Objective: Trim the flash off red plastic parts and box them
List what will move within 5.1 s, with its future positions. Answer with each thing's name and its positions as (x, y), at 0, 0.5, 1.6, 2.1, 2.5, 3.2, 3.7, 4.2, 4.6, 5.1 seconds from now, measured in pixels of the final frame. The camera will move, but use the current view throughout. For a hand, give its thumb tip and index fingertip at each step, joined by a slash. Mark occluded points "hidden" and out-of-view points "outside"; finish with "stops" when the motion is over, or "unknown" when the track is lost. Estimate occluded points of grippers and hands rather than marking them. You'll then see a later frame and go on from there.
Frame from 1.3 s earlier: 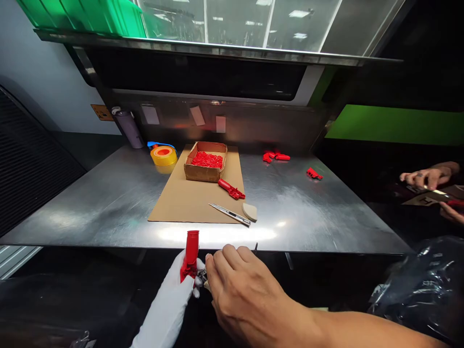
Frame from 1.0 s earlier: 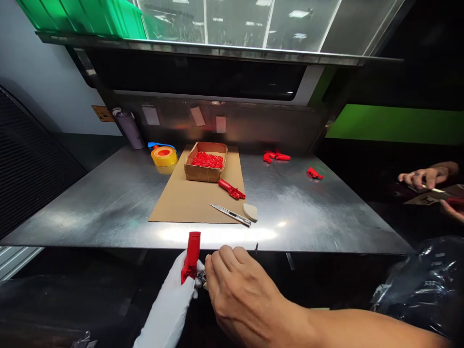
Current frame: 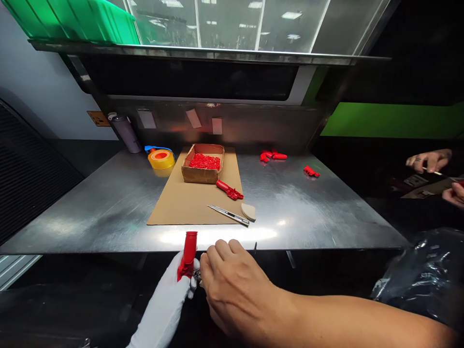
red plastic tubular part: (188, 257) (188, 255) hidden (187, 184) (185, 161) (185, 200) stops
red plastic tubular part: (229, 190) (229, 190) (229, 190) (229, 190) (229, 190) (227, 188) (215, 216) (194, 233) (189, 245) (191, 251)
cream-handled flush cutters: (199, 278) (198, 273) (203, 273) (231, 242) (257, 215) (232, 192) (229, 214) (221, 229) (226, 244) (223, 258)
right hand: (210, 290)/(214, 280) (219, 279)/(215, 284) (215, 282)/(218, 279) (242, 253)/(238, 243) (260, 223)/(259, 218) (235, 198)/(235, 194) (230, 229)/(226, 215) (220, 247)/(218, 229) (234, 256)/(228, 242) (231, 275)/(226, 250)

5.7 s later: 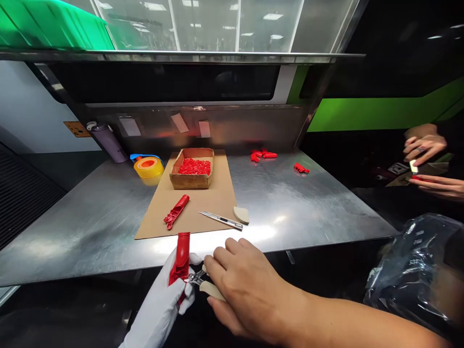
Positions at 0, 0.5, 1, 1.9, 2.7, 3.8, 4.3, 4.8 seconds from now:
red plastic tubular part: (181, 262) (180, 263) (179, 263) (179, 263) (177, 264) (183, 258) (172, 205) (167, 218)
cream-handled flush cutters: (205, 282) (192, 281) (189, 281) (189, 281) (188, 282) (197, 279) (229, 236) (268, 206)
left hand: (195, 273)/(192, 272) (187, 267)/(188, 258) unknown
right hand: (212, 302)/(216, 277) (205, 295)/(208, 290) (202, 300)/(206, 293) (204, 298)/(208, 290) (203, 302)/(207, 291) (207, 291)/(209, 284) (236, 243)/(230, 235) (268, 209)/(268, 202)

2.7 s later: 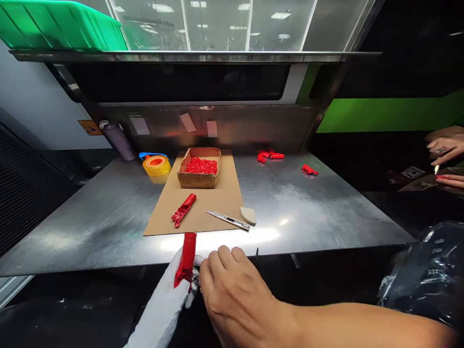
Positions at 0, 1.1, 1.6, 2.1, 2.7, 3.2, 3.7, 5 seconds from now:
red plastic tubular part: (186, 261) (192, 256) (181, 203) (177, 216) (172, 233) (168, 266) (188, 296) outside
cream-handled flush cutters: (196, 279) (205, 277) (237, 236) (275, 207) (279, 209) stops
silver utility knife: (229, 220) (229, 220) (229, 220) (229, 220) (224, 218) (218, 219) (198, 275) outside
left hand: (193, 279)/(196, 255) (201, 266)/(205, 264) (189, 206)/(193, 204) unknown
right hand: (212, 300)/(215, 289) (215, 290)/(217, 282) (244, 243)/(238, 234) (275, 210)/(275, 203) (232, 221)/(229, 219) (223, 222)/(219, 227) (187, 298)/(189, 295) outside

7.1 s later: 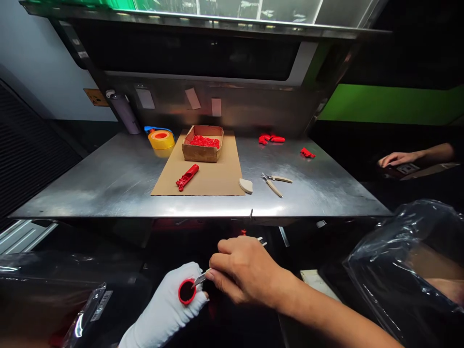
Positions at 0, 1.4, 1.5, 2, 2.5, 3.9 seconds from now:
red plastic tubular part: (187, 291) (186, 277) (183, 275) (184, 275) (181, 271) (181, 238)
silver utility knife: (213, 272) (213, 250) (212, 256) (211, 258) (210, 264) (204, 255)
left hand: (216, 287)/(205, 295) (202, 274)/(199, 278) (200, 270)/(200, 270) (202, 271)/(201, 275) (199, 266)/(195, 272) (174, 226)/(181, 223)
right hand: (210, 276)/(222, 276) (211, 253)/(210, 256) (213, 255)/(214, 261) (208, 258)/(212, 260) (206, 265)/(210, 268) (200, 259)/(197, 239)

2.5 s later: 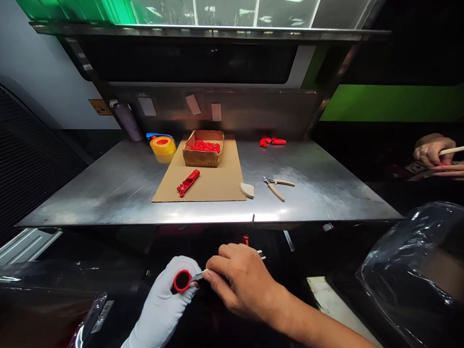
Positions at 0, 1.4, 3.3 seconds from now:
red plastic tubular part: (181, 281) (181, 245) (187, 250)
silver utility knife: (210, 274) (205, 263) (201, 246)
off-white wedge-shaped pad: (247, 190) (247, 190) (189, 230)
left hand: (199, 276)/(196, 282) (175, 233)/(181, 230) (185, 226)/(191, 245)
right hand: (207, 275)/(211, 278) (201, 267)/(198, 247) (190, 240)/(189, 245)

